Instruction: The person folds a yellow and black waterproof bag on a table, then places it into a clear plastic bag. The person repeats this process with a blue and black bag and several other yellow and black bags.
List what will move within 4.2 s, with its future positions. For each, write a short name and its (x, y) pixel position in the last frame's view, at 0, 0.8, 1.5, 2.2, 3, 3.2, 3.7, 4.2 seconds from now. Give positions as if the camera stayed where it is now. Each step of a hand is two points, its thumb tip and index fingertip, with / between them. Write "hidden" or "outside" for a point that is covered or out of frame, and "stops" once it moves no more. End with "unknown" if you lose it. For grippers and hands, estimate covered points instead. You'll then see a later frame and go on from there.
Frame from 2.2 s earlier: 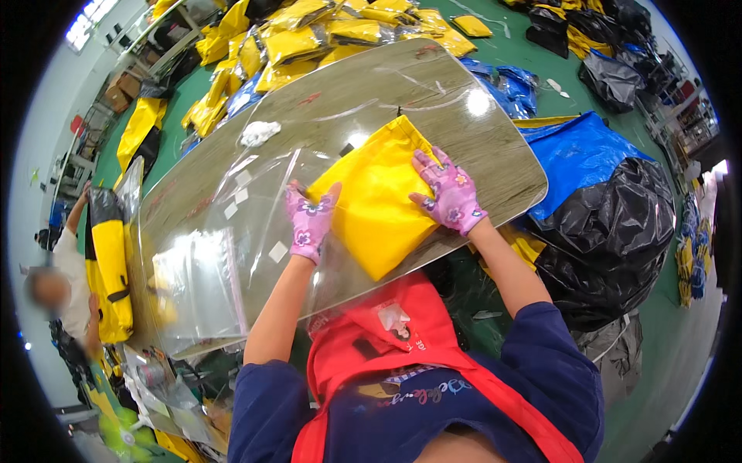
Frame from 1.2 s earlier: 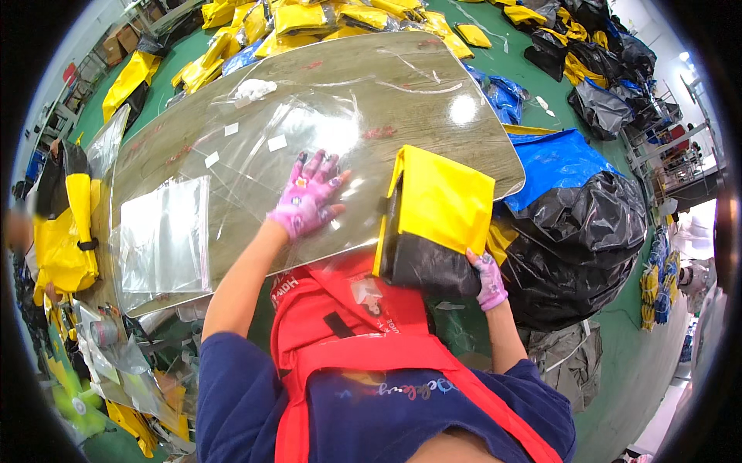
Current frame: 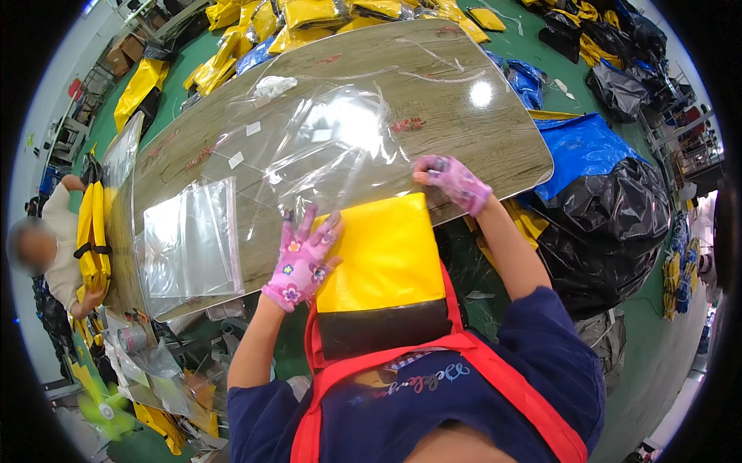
clear plastic bag: (336, 150) (332, 150) (329, 149) (348, 161) (361, 161) (361, 159) (344, 156) (356, 160)
left hand: (335, 259)/(343, 222) (316, 246)/(279, 215) (367, 255)/(363, 220) (336, 281)/(323, 258) (358, 281)/(347, 261) (338, 277)/(343, 262) (345, 252)/(323, 208) (367, 266)/(347, 228)
right hand: (414, 180)/(417, 181) (413, 202)/(415, 197) (398, 208)/(403, 211) (416, 249)/(416, 236) (425, 220)/(428, 206) (428, 219)/(438, 198) (389, 255)/(397, 201) (383, 266)/(382, 236)

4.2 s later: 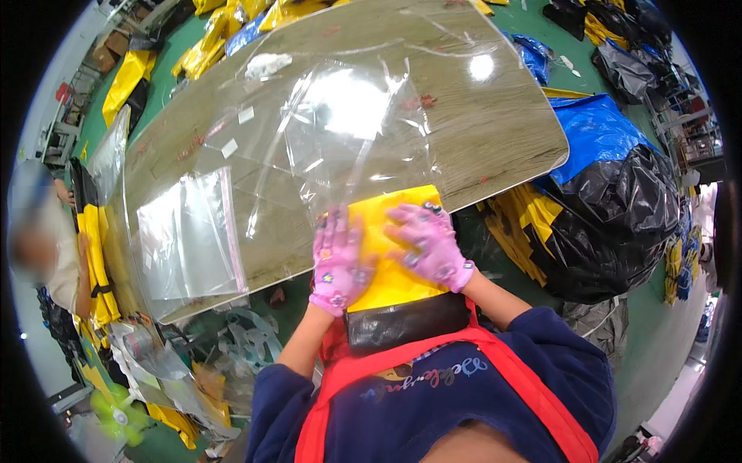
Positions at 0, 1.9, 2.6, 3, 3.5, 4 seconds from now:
yellow and black waterproof bag: (392, 266) (406, 271) (410, 217) (424, 162) (373, 264) (381, 195)
clear plastic bag: (362, 145) (381, 210) (379, 203) (404, 139) (355, 218) (368, 176)
left hand: (375, 256)/(353, 216) (381, 320)/(376, 294) (392, 236)/(380, 182) (443, 242)/(416, 193) (352, 292)/(348, 276) (380, 261)/(361, 228)
right hand: (393, 257)/(391, 225) (454, 309)/(448, 275) (457, 246)/(471, 205) (492, 210)/(502, 185) (420, 291)/(409, 265) (471, 245)/(473, 183)

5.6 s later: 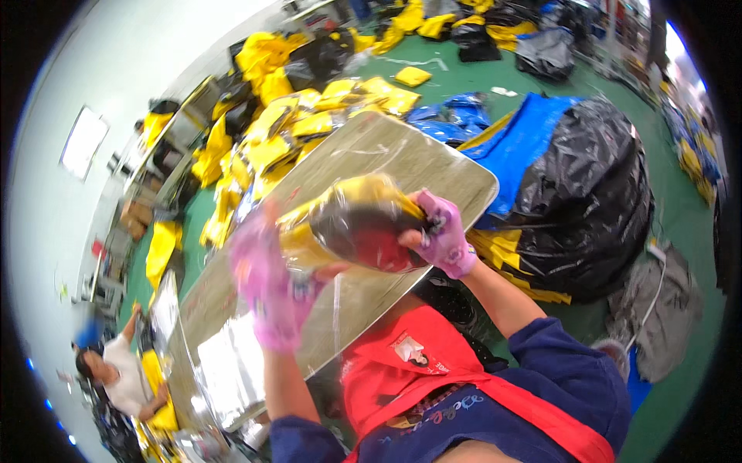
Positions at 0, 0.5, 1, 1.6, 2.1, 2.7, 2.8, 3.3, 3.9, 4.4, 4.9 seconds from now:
yellow and black waterproof bag: (354, 226) (352, 226) (337, 246) (288, 235) (387, 341) (373, 325) (372, 321) (367, 320) (369, 318) (391, 322) (380, 315)
clear plastic bag: (345, 226) (352, 226) (337, 246) (278, 222) (377, 321) (367, 310) (365, 307) (359, 307) (360, 307) (389, 317) (378, 307)
thin adhesive backing strip: hidden hidden hidden hidden hidden (324, 263) (335, 157) (384, 183) stops
left hand: (344, 261)/(302, 225) (304, 237)/(277, 209) (254, 270)/(250, 252) (178, 256)/(186, 237) (281, 269)/(296, 271) (296, 278)/(308, 275) (295, 278)/(309, 276) (301, 278)/(311, 274) (277, 296)/(290, 293) (308, 324)/(307, 299) (327, 280)/(329, 276)
right hand: (390, 241)/(402, 206) (418, 219)/(430, 185) (400, 195)/(393, 185) (328, 155)/(333, 161) (371, 199)/(369, 196) (307, 247)/(307, 244) (327, 163)/(330, 163) (305, 276)/(301, 271) (351, 224)/(355, 232) (422, 276)/(410, 267) (503, 218)/(506, 195)

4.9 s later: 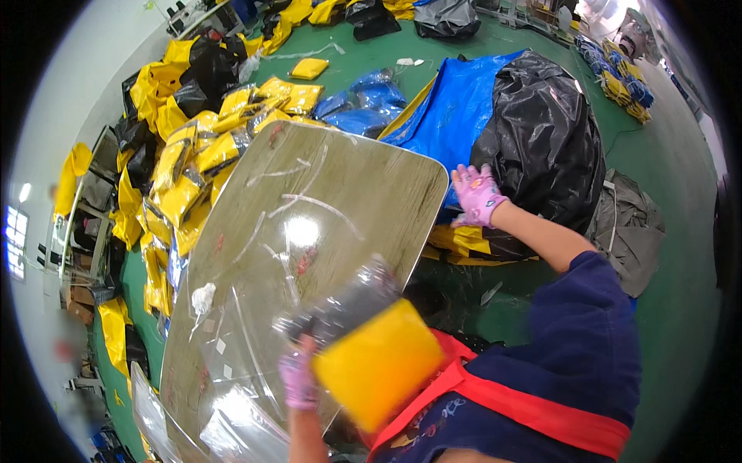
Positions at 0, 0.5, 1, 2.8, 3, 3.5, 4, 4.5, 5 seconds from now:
blue and black waterproof bag: (510, 133) (441, 33) (330, 297) (318, 337) (318, 314) (319, 298) (295, 304) (340, 322) (343, 321)
left hand: (296, 337)/(294, 327) (271, 292)/(300, 274) (234, 379)/(228, 361) outside outside/(315, 460) (264, 403)/(240, 396) (322, 309)/(305, 286) (248, 399)/(249, 396) (326, 379)/(289, 360)
right hand: (458, 205)/(455, 178) (513, 4)/outside (467, 329)/(434, 304) (412, 215)/(392, 187) (413, 200)/(392, 172) (397, 200)/(383, 174) (192, 237)/(176, 238) (419, 319)/(397, 323) (385, 241)/(380, 195)

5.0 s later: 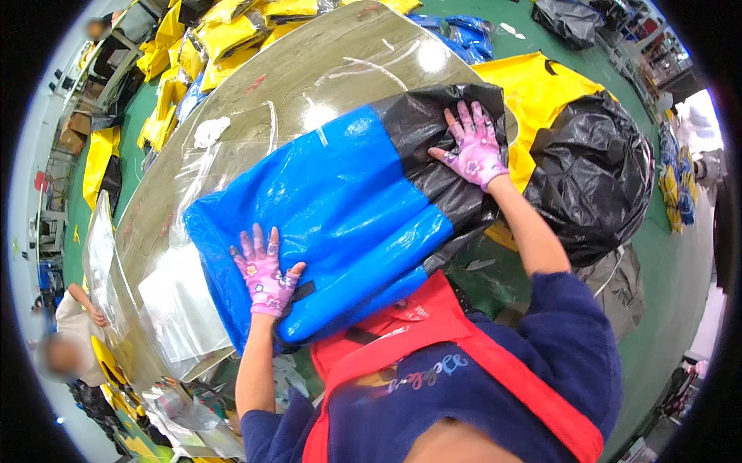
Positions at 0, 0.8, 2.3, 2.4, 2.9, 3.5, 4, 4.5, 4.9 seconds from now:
blue and black waterproof bag: (354, 208) (364, 209) (352, 214) (353, 210) (371, 206) (385, 196) (317, 233) (326, 228) (363, 213)
left hand: (304, 264)/(274, 228) (412, 183)/(422, 137) (246, 234)/(212, 199) (314, 223)/(289, 179) (398, 203)/(380, 160) (429, 189)/(422, 151) (226, 278)/(205, 271) (274, 238)/(270, 214) (397, 198)/(398, 153)
right hand: (435, 152)/(451, 109) (455, 237)/(442, 227) (418, 158)/(438, 146) (417, 156)/(439, 146) (426, 153)/(436, 120) (488, 164)/(499, 142) (350, 258)/(338, 199) (296, 241)/(279, 225) (322, 240)/(317, 216)

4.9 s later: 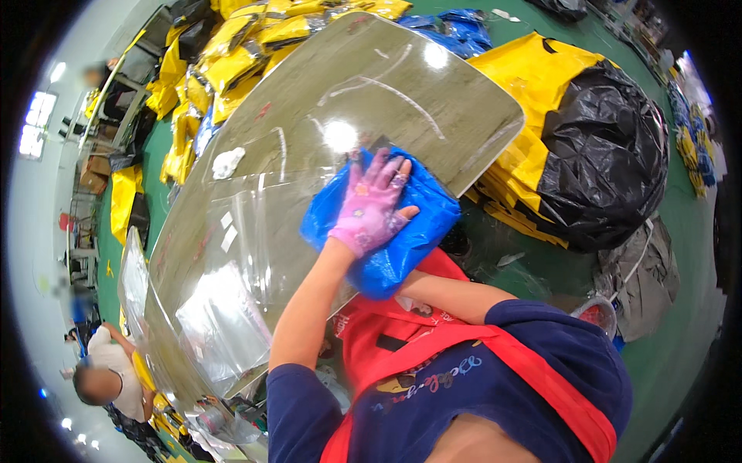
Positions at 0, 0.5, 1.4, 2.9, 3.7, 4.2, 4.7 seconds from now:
blue and black waterproof bag: (383, 222) (415, 220) (413, 198) (367, 303) (360, 322) (378, 304) (373, 309)
clear plastic bag: (272, 226) (272, 226) (285, 227) (299, 236) (322, 269) (349, 271) (339, 282)
left hand: (413, 205)/(408, 160) (423, 201)/(414, 157) (312, 242)/(302, 221) (348, 312)/(326, 280) (341, 342)/(334, 323) (349, 331)/(349, 338) (374, 358)/(363, 337)
right hand: (347, 252)/(340, 230) (457, 236)/(443, 198) (452, 204)/(451, 191) (370, 249)/(375, 239) (389, 320)/(374, 276) (434, 301)/(435, 288) (434, 338)/(426, 315)

